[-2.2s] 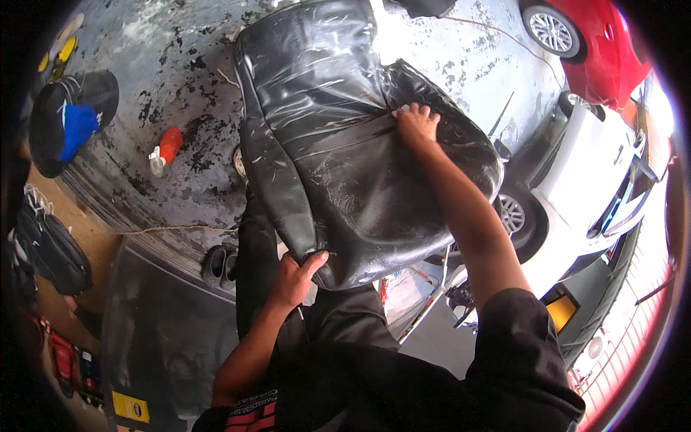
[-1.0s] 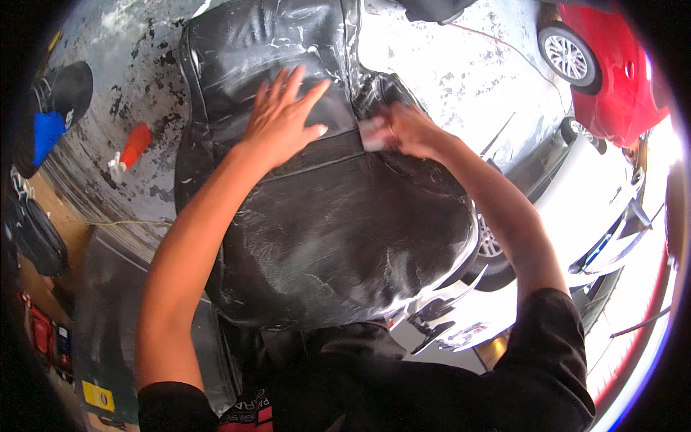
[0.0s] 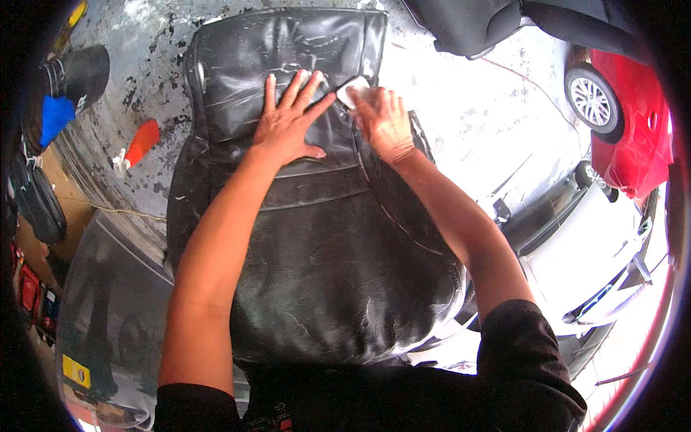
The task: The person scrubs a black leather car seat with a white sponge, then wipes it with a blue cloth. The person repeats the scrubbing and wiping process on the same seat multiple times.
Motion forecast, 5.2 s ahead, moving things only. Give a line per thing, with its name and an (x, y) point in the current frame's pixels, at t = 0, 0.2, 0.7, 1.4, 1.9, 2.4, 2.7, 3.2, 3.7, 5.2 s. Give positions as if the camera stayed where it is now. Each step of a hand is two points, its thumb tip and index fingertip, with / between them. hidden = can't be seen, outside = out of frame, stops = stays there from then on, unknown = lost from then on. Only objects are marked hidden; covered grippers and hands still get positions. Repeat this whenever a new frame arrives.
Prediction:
white sponge: (353, 93) (382, 11) (253, 21) (303, 14) (253, 1) outside outside (245, 38) (252, 48) (325, 165)
black leather seat cover: (308, 189) (311, 190) (303, 192) (292, 193) (273, 189) (274, 188) (270, 184) (282, 186) (294, 188) (296, 196)
left hand: (318, 154)/(336, 93) (325, 153)/(343, 94) (332, 124)/(338, 92) (211, 99)/(192, 79) (228, 14)/(246, 18) (201, 1)/(238, 2) outside (221, 11)/(239, 16) (229, 37)/(234, 36) (239, 44)/(237, 43)
right hand: (357, 105)/(352, 82) (364, 24)/(375, 7) (244, 39)/(254, 22) (288, 28)/(307, 17) (244, 13)/outside (216, 10)/outside (202, 6)/outside (230, 71)/(228, 42) (241, 79)/(239, 50) (322, 185)/(326, 165)

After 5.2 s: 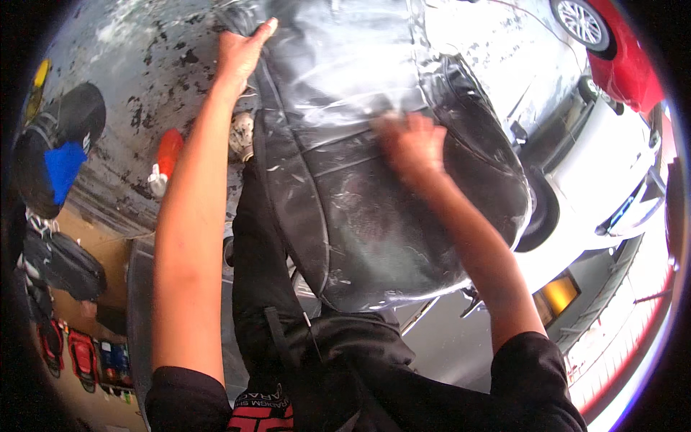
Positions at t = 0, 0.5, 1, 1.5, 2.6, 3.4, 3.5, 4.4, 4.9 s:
white sponge: (387, 119) (271, 82) (279, 129) (386, 111) (356, 161) (328, 224) (316, 242) (375, 274) (351, 288)
black leather seat cover: (373, 151) (373, 152) (375, 151) (372, 148) (380, 156) (386, 170) (384, 170) (396, 184) (378, 223)
left hand: (278, 21)/(268, 23) (265, 130)/(277, 125) (255, 128)/(281, 125) (250, 127)/(266, 122) (271, 165)/(284, 160) (287, 219)/(296, 215) (284, 219)/(294, 214) (253, 227)/(303, 193) (295, 274)/(323, 247)
right hand: (390, 137)/(386, 119) (284, 100)/(261, 86) (292, 152)/(276, 135) (389, 135)/(387, 123) (363, 177)/(366, 159) (395, 233)/(400, 215) (394, 239)/(396, 221) (387, 294)/(380, 277) (369, 299)/(350, 294)

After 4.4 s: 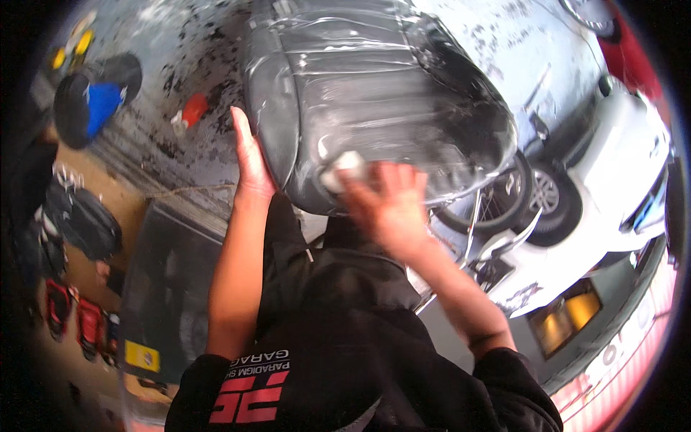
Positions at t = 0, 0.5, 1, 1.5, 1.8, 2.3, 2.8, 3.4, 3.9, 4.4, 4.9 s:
white sponge: (344, 171) (317, 179) (349, 213) (308, 186) (258, 153) (314, 158) (312, 175) (310, 200) (353, 204) (434, 178) (492, 163)
black leather seat cover: (362, 86) (348, 93) (351, 93) (344, 88) (356, 96) (356, 110) (361, 108) (382, 123) (342, 101) (374, 111) (383, 102)
left hand: (234, 111)/(283, 98) (271, 175)/(297, 146) (282, 159)/(300, 143) (308, 163)/(319, 153) (309, 164)/(312, 151) (297, 177)/(302, 154) (307, 163)/(317, 134) (288, 182)/(307, 143) (289, 186)/(302, 158) (282, 196)/(305, 166) (272, 192)/(293, 156)
right hand: (361, 202)/(349, 171) (340, 203)/(316, 186) (366, 223)/(345, 212) (329, 184)/(300, 184) (277, 153)/(258, 156) (309, 149)/(304, 150) (303, 98)/(305, 92) (306, 198)/(301, 186) (379, 207)/(357, 204) (433, 200)/(431, 187) (473, 174)/(484, 168)

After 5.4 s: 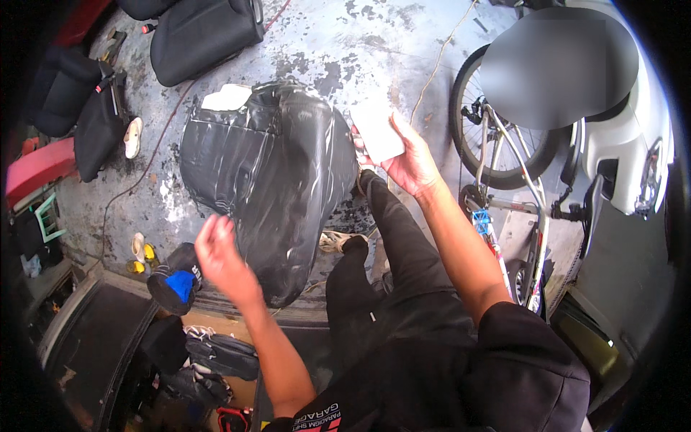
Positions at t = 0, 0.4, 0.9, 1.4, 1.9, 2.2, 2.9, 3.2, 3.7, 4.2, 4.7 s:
white sponge: (377, 132) (368, 110) (303, 106) (302, 113) (293, 108) (265, 95) (296, 104) (276, 90) (272, 126) (274, 122) (279, 148)
black leather seat cover: (272, 173) (273, 133) (276, 123) (274, 123) (268, 126) (267, 124) (260, 154) (258, 155) (264, 170) (269, 177) (272, 182)
left hand: (222, 227)/(212, 216) (321, 126)/(291, 106) (304, 123)/(279, 118) (305, 125)/(278, 117) (305, 124)/(283, 118) (309, 122)/(287, 115) (317, 115)/(294, 111) (321, 105)/(293, 105) (353, 165)/(314, 161) (340, 165)/(314, 148) (323, 159)/(309, 147)
right hand: (399, 111)/(366, 110) (369, 108)/(356, 104) (309, 120)/(299, 108) (306, 116)/(297, 113) (297, 112)/(290, 111) (273, 100)/(267, 100) (300, 107)/(293, 108) (283, 95)/(275, 93) (281, 119)/(275, 126) (281, 119)/(272, 123) (288, 152)/(285, 152)

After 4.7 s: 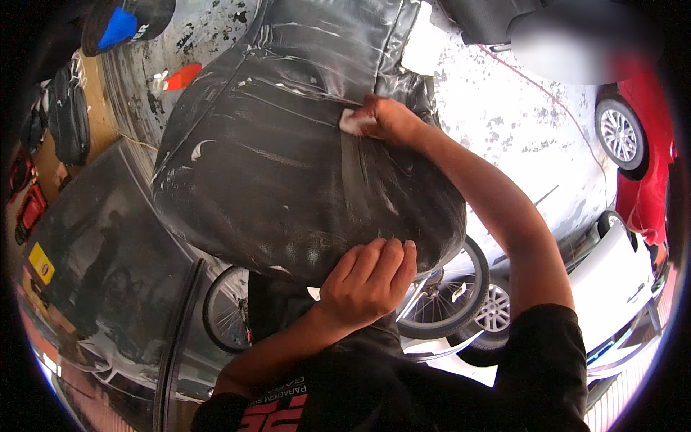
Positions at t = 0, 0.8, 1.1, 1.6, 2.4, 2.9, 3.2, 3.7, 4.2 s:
white sponge: (355, 122) (273, 204) (282, 96) (250, 80) (240, 155) (224, 126) (174, 103) (179, 109) (179, 108)
black leather seat cover: (308, 124) (291, 125) (301, 128) (305, 130) (313, 118) (305, 106) (276, 88) stops
left hand: (399, 258)/(410, 241) (260, 287)/(261, 247) (259, 255)/(268, 235) (264, 268)/(275, 250) (274, 269)/(279, 249) (257, 271)/(248, 230) (131, 161)/(128, 145) (108, 38)/(103, 30) (118, 26)/(119, 23)
right hand: (356, 139)/(351, 129) (273, 203)/(253, 186) (272, 112)/(266, 98) (243, 96)/(231, 85) (235, 148)/(223, 143) (197, 119)/(203, 112) (152, 94)/(160, 98) (166, 104)/(174, 103) (167, 104)/(182, 93)

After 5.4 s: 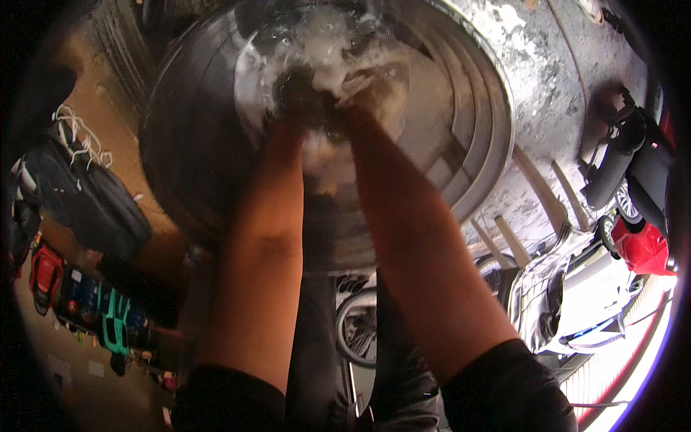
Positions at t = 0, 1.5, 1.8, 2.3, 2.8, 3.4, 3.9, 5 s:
blue cloth: hidden (353, 74) (350, 172) (364, 264) (339, 277) (384, 291) (303, 274) (488, 399)
left hand: (324, 82)/(311, 66) (340, 89)/(340, 53) (361, 144)/(358, 128) (383, 339)/(390, 283) (350, 211)/(396, 240) (440, 310)/(389, 315) (368, 237)/(325, 270) (497, 412)/(505, 398)
right hand: (327, 72)/(338, 52) (351, 72)/(355, 72) (372, 253)/(371, 249) (410, 157)/(363, 145) (290, 387)/(339, 381) (292, 410)/(308, 411) (254, 370)/(251, 363) (478, 397)/(477, 394)

